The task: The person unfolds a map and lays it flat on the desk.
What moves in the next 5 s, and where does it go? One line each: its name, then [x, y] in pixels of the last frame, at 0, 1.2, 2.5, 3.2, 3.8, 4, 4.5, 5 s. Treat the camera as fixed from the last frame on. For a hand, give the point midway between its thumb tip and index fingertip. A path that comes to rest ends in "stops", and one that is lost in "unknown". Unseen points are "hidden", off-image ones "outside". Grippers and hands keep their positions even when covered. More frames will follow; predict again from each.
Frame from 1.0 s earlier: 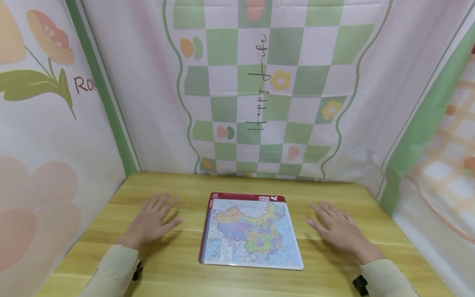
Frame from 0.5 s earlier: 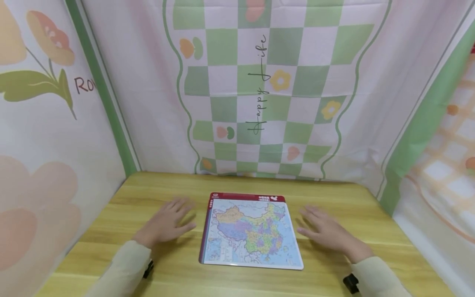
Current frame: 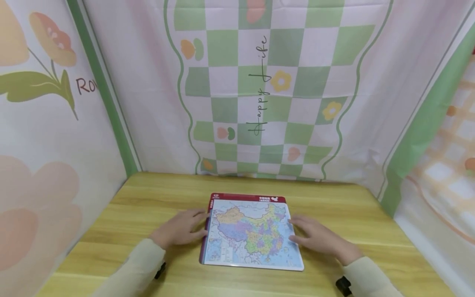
left hand: [219, 222] [228, 236] [239, 251] [237, 234] [231, 217] [231, 220] [230, 222] [231, 224]
right hand: [299, 227] [292, 227] [282, 208] [283, 212] [289, 226] [291, 229] [292, 230] [291, 225]

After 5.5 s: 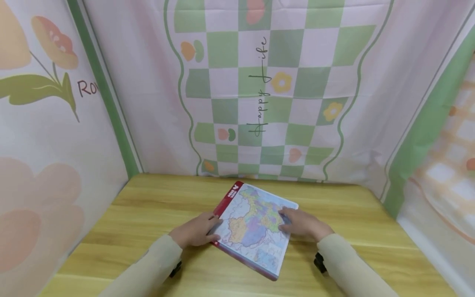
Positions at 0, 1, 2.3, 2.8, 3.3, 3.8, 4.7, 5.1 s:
left hand: [231, 229] [231, 242] [229, 227] [228, 227] [225, 218] [220, 215] stops

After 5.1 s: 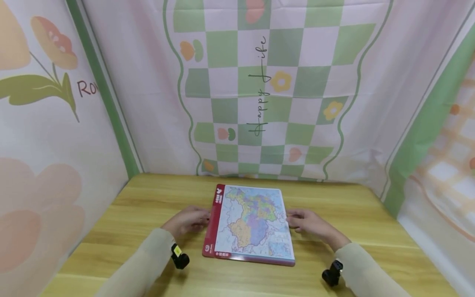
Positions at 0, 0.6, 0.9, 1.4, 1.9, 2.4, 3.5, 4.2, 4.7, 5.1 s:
folding map of China with red border: [249, 223] [249, 221] [248, 219] [250, 217] [254, 215] [255, 213] [257, 211] stops
left hand: [222, 214] [221, 216] [220, 215] [219, 215] [215, 214] [208, 213] [193, 209] [183, 207] [177, 206] [173, 205]
right hand: [297, 215] [294, 214] [295, 211] [297, 207] [303, 205] [311, 202] [330, 201] [337, 203] [343, 205] [347, 206]

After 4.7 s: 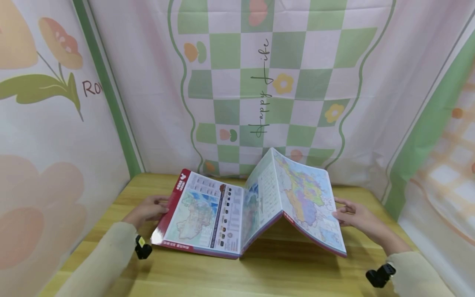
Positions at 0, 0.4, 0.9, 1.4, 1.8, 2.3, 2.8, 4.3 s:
folding map of China with red border: [259, 208] [258, 210] [257, 211] [256, 212] [260, 214] [262, 221] stops
left hand: [179, 205] [174, 204] [169, 203] [164, 202] [163, 203] [162, 204] [161, 207] [168, 201]
right hand: [343, 206] [347, 208] [351, 211] [356, 214] [375, 213] [384, 222] [380, 228] [378, 226]

